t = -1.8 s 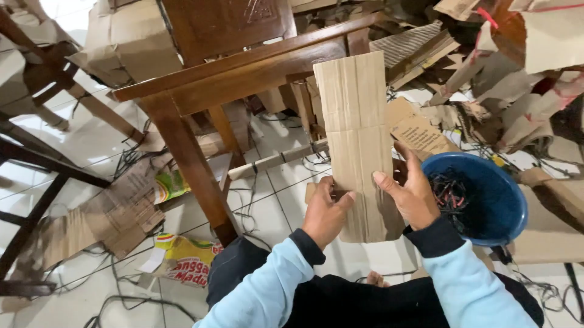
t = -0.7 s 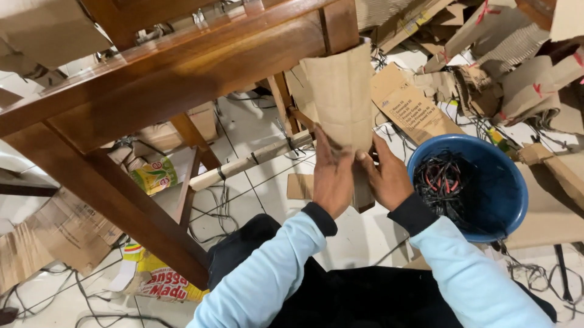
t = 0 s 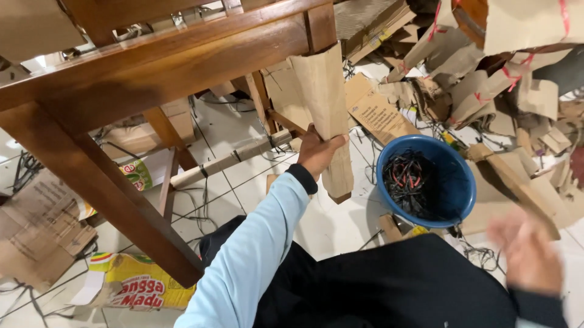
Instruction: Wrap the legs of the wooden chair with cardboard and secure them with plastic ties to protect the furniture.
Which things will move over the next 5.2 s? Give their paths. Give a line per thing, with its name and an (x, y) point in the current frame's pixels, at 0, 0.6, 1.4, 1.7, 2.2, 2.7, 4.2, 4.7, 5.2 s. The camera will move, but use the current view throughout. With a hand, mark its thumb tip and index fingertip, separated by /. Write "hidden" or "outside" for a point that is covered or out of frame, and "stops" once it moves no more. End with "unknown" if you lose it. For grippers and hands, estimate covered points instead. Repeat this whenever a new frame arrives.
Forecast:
creased brown cardboard sheet: (328, 120) (340, 121) (343, 165) (327, 156) (321, 153) (315, 146) (312, 135) (324, 129) (329, 128)
left hand: (347, 137)/(330, 128) (370, 138)/(346, 134) (368, 183)/(354, 169) (358, 167)/(334, 155) (319, 149)/(295, 145) (322, 129)/(287, 119) (290, 119)/(293, 111) (301, 109)/(298, 94) (310, 109)/(309, 118)

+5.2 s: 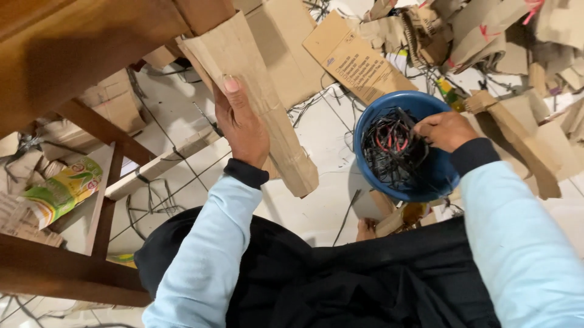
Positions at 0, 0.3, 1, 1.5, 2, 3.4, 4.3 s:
creased brown cardboard sheet: (259, 102) (262, 109) (267, 108) (267, 100) (258, 107) (264, 125) (266, 147)
black plastic tie: (415, 133) (445, 133) (558, 84) (540, 104) (315, 72) (223, 98) (245, 86)
left hand: (222, 81)/(233, 90) (222, 84)/(234, 92) (224, 81)/(225, 56) (219, 78)/(223, 57) (211, 82)/(231, 67) (187, 79)/(209, 85) (235, 83)/(241, 59)
right hand: (416, 127)/(414, 127) (442, 119)/(442, 124) outside outside (327, 72)/(321, 65) (233, 100)/(265, 59) (265, 83)/(257, 31)

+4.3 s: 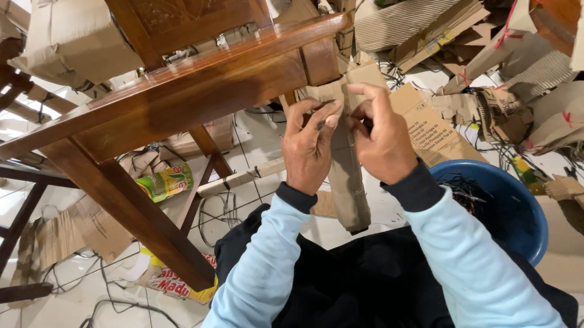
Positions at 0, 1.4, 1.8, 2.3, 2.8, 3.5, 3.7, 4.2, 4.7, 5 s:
black plastic tie: (336, 118) (339, 149) (331, 119) (320, 127) (335, 142) (330, 117) (327, 116) (324, 113) (327, 112) (333, 109)
left hand: (332, 114)/(339, 100) (345, 121)/(351, 91) (333, 111)/(349, 93) (336, 125)/(342, 100) (334, 124)/(346, 113) (324, 115)/(325, 111) (324, 114)/(324, 117) (324, 112)/(321, 117) (322, 112)/(324, 113) (330, 115)/(331, 110)
right hand: (348, 120)/(352, 86) (350, 110)/(346, 116) (362, 101)/(354, 112) (350, 140)/(351, 147) (346, 137)/(346, 140) (335, 119)/(336, 108) (339, 114)/(338, 110) (335, 103)/(329, 99) (336, 117)/(338, 109) (349, 111)/(350, 107)

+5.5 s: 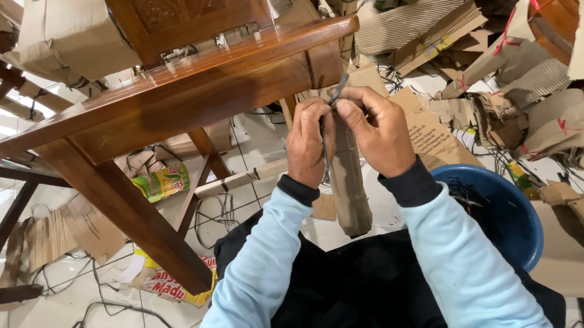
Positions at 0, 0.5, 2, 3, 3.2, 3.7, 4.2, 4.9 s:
black plastic tie: (331, 103) (321, 111) (322, 116) (341, 122) (341, 123) (340, 121) (336, 116) (344, 116)
left hand: (328, 110)/(329, 108) (298, 110)/(300, 120) (327, 136)/(326, 125) (329, 121)/(323, 145) (328, 123)/(326, 142) (316, 115)/(330, 133) (328, 113)/(327, 93) (334, 120)/(337, 117)
right hand: (341, 98)/(333, 94) (373, 80)/(360, 95) (326, 121)/(342, 147) (355, 126)/(376, 157) (351, 124)/(372, 154) (349, 121)/(364, 150) (355, 114)/(362, 133) (349, 116)/(350, 112)

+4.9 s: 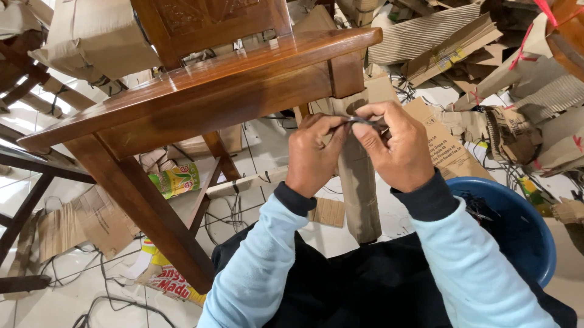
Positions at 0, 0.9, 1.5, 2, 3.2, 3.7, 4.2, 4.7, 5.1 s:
creased brown cardboard sheet: (358, 169) (358, 169) (358, 169) (358, 169) (358, 169) (358, 169) (358, 169) (360, 147) (352, 148)
black plastic tie: (354, 120) (341, 125) (342, 128) (345, 134) (349, 126) (350, 126) (349, 122) (356, 114) (356, 114)
left hand: (345, 124)/(348, 121) (337, 128)/(338, 116) (342, 128)/(335, 119) (337, 132)/(330, 121) (335, 132)/(334, 138) (318, 120)/(322, 132) (333, 139)/(322, 133) (364, 193)/(341, 167) (375, 190)/(343, 173)
right hand: (360, 121)/(361, 117) (352, 128)/(351, 127) (356, 130)/(347, 127) (347, 133)/(340, 122) (397, 95)/(382, 121) (394, 92)/(385, 114) (379, 119)/(381, 118) (358, 197)/(379, 166) (348, 207)/(370, 174)

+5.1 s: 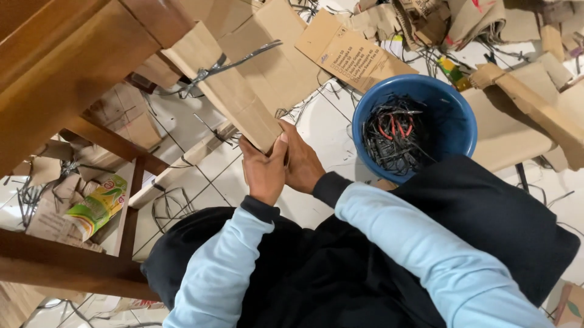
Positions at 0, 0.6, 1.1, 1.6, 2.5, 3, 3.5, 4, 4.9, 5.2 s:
creased brown cardboard sheet: (239, 102) (240, 103) (238, 97) (231, 94) (235, 93) (238, 114) stops
black plastic tie: hidden hidden hidden (404, 110) (439, 30) (357, 69) (275, 107) (276, 120) (273, 127) (272, 141)
left hand: (286, 137)/(251, 130) (298, 145)/(263, 141) (305, 143)/(278, 144) (300, 142)/(272, 140) (297, 141)/(275, 144) (277, 165)/(246, 142) (234, 127)/(244, 128) (238, 119)/(243, 118) (246, 148)/(248, 148) (262, 146)/(262, 145)
right hand: (267, 165)/(276, 121) (288, 179)/(293, 154) (343, 128)/(344, 118) (406, 115)/(408, 104) (441, 45)/(438, 53) (369, 79)/(367, 86) (282, 113)/(279, 112) (273, 131)/(266, 126) (295, 125)/(298, 132) (288, 137)/(290, 144)

